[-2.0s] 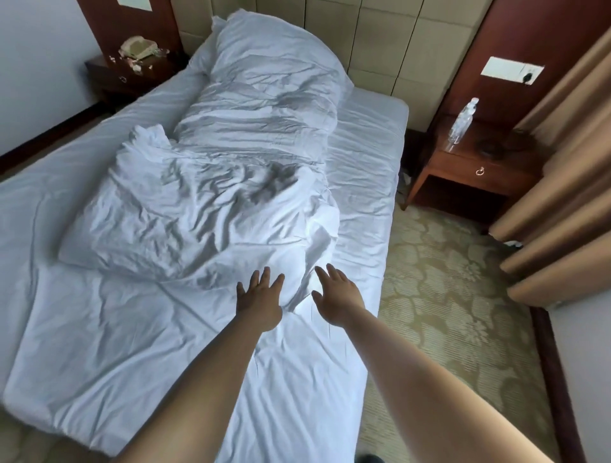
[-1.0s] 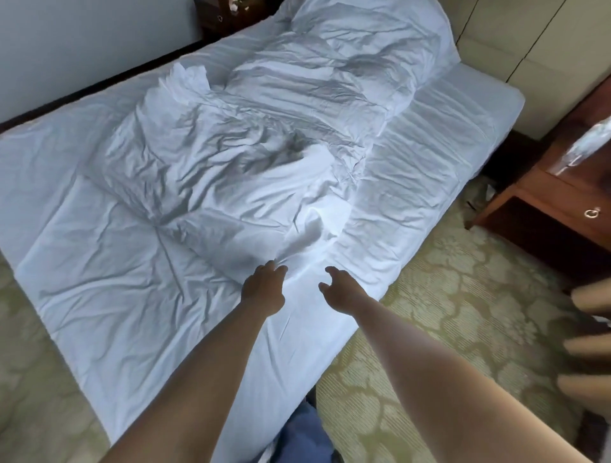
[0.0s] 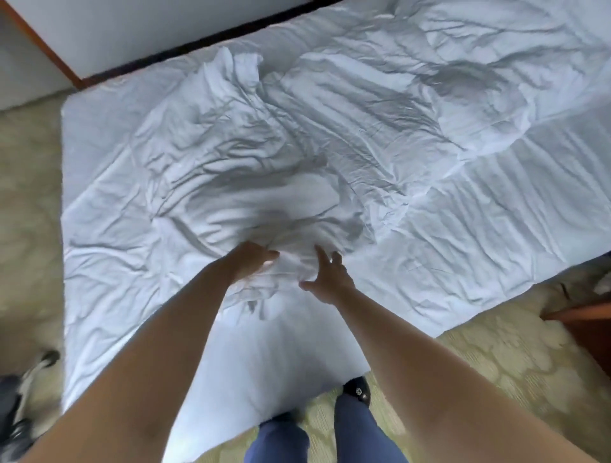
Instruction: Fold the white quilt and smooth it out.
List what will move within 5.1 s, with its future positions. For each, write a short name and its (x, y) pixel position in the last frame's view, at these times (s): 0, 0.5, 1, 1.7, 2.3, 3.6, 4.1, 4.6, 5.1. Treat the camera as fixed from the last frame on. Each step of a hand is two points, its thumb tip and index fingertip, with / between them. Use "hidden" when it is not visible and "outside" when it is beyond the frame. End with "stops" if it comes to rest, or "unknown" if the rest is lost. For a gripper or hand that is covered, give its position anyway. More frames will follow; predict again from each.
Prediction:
white quilt: (329, 158) (335, 148) (332, 135) (322, 139) (316, 151) stops
left hand: (279, 254)/(273, 262) (289, 246)/(267, 236) (211, 227)/(223, 220) (215, 221)/(229, 228) (232, 210)/(236, 208) (212, 291)/(220, 282) (181, 288)/(189, 297) (181, 277)/(194, 274) (180, 285)/(187, 288)
right hand: (302, 280)/(319, 245) (313, 214)/(315, 204) (313, 199)/(284, 164) (295, 160)/(291, 157) (275, 172)/(296, 179) (238, 266)/(232, 258) (190, 270)/(212, 271) (193, 242)/(207, 245) (202, 282)/(198, 282)

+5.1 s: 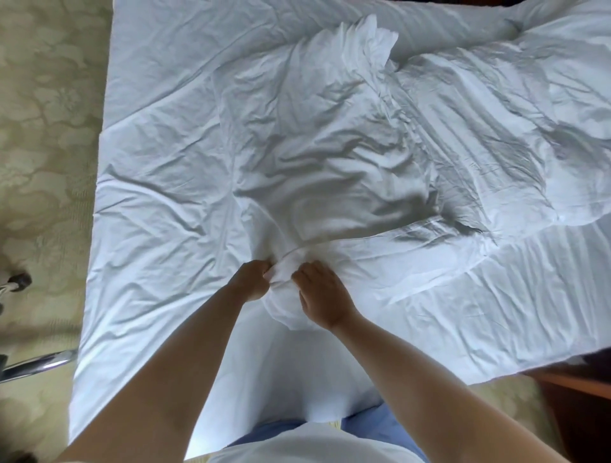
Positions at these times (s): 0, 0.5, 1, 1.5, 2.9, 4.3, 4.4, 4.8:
white quilt: (411, 162) (416, 172) (420, 168) (424, 171) (475, 167) (473, 171) (491, 163) (520, 158)
left hand: (265, 274)/(268, 278) (259, 295)/(269, 279) (254, 271)/(264, 265) (261, 264)/(262, 262) (358, 205)/(350, 207) (371, 236)/(372, 220) (389, 221)/(388, 208) (434, 238)/(438, 213)
right hand: (307, 286)/(300, 283) (306, 271)/(325, 294) (326, 237)/(329, 253) (315, 273)/(316, 286) (422, 199)/(432, 194) (419, 213)/(439, 211) (436, 197)/(447, 180) (483, 204)/(493, 194)

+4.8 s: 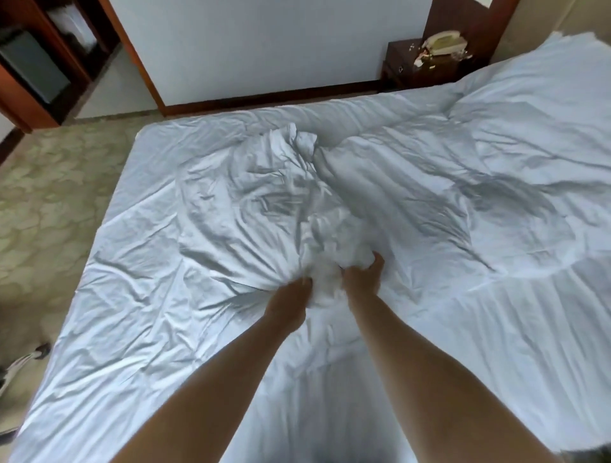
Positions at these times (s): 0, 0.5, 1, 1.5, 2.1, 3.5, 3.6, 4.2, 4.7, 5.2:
white quilt: (372, 220) (362, 221) (382, 203) (382, 203) (382, 203) (382, 203) (382, 203) (594, 142) (580, 144) (605, 145)
left hand: (295, 299)/(308, 275) (308, 321)/(295, 268) (293, 336)/(296, 297) (295, 339)/(303, 308) (448, 341)/(444, 306) outside outside outside outside/(608, 161) outside
right hand: (349, 264)/(367, 254) (358, 251)/(375, 241) (344, 291)/(367, 276) (354, 335)/(376, 314) (502, 326)/(508, 303) outside outside outside outside outside

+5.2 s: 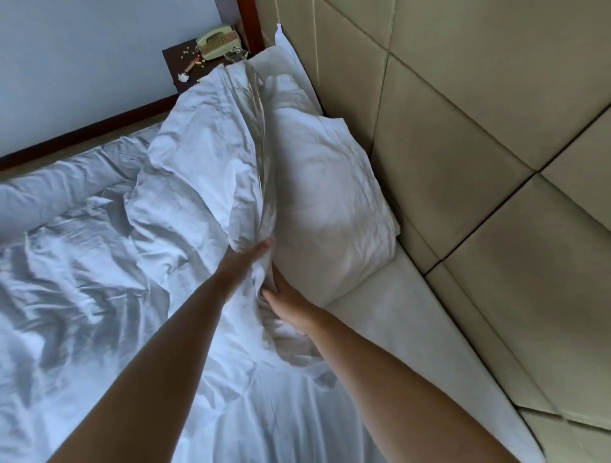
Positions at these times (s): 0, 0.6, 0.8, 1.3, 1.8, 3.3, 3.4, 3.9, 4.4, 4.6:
white quilt: (158, 277) outside outside outside outside (122, 302) (148, 293) (213, 248) (234, 225) (234, 227)
white pillow: (325, 200) (325, 200) (325, 200) (325, 200) (325, 200) (325, 200) (325, 200) (348, 182) (325, 183) (303, 172)
left hand: (272, 245)/(264, 246) (89, 332)/(99, 305) outside outside outside (349, 284)/(340, 274) (352, 280)/(342, 259) (363, 248)/(342, 213) (325, 199)/(331, 214) (335, 188)/(290, 191)
right hand: (256, 285)/(263, 254) (152, 336)/(163, 314) (27, 414)/(59, 374) outside (54, 331)/(62, 328) (335, 173)/(324, 154) (342, 195)/(348, 174) (344, 192)/(385, 185) (335, 212)/(346, 213) (308, 240)/(316, 241)

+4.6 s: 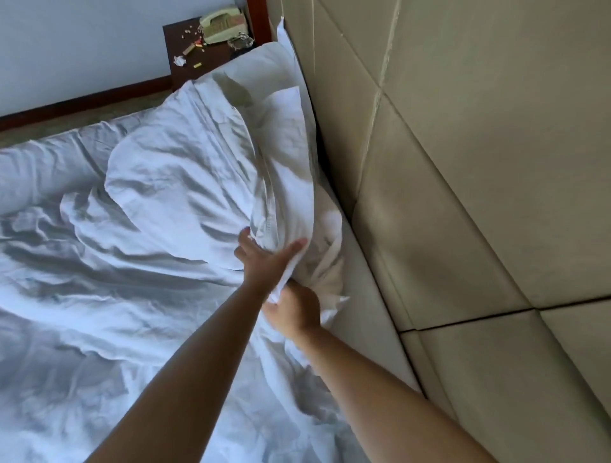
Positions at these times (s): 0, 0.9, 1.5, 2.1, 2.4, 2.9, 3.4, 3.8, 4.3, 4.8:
white quilt: (172, 277) (96, 324) outside outside outside outside outside outside outside outside
white pillow: (291, 186) (282, 186) (260, 213) (273, 237) (232, 221) (73, 177) hidden hidden hidden hidden
left hand: (300, 240)/(252, 232) (295, 262)/(218, 226) (101, 403)/(72, 311) outside outside outside outside outside outside outside
right hand: (261, 297)/(272, 297) (261, 312)/(252, 309) (155, 426)/(156, 402) outside outside outside outside outside outside outside

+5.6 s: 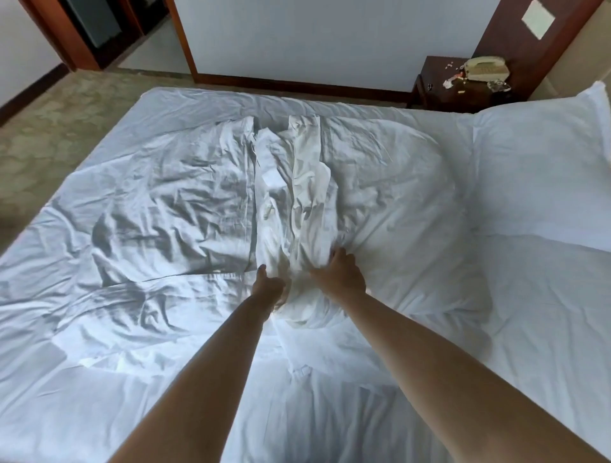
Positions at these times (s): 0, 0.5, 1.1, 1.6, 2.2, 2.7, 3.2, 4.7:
white quilt: (282, 243) (281, 244) (285, 245) (292, 258) (294, 267) (285, 238) (287, 228) (345, 223)
left hand: (280, 281)/(280, 273) (271, 279)/(279, 279) (313, 346)/(311, 339) (328, 353)/(343, 358) (284, 281)/(286, 274) (337, 256)/(322, 223) (315, 297)/(327, 263) (447, 305)/(457, 291)
right hand: (313, 267)/(335, 256) (322, 317)/(316, 316) (365, 382)/(360, 369) (355, 374)/(391, 367) (449, 269)/(440, 258) (379, 260)/(382, 228) (426, 329)/(414, 292) (511, 309)/(509, 302)

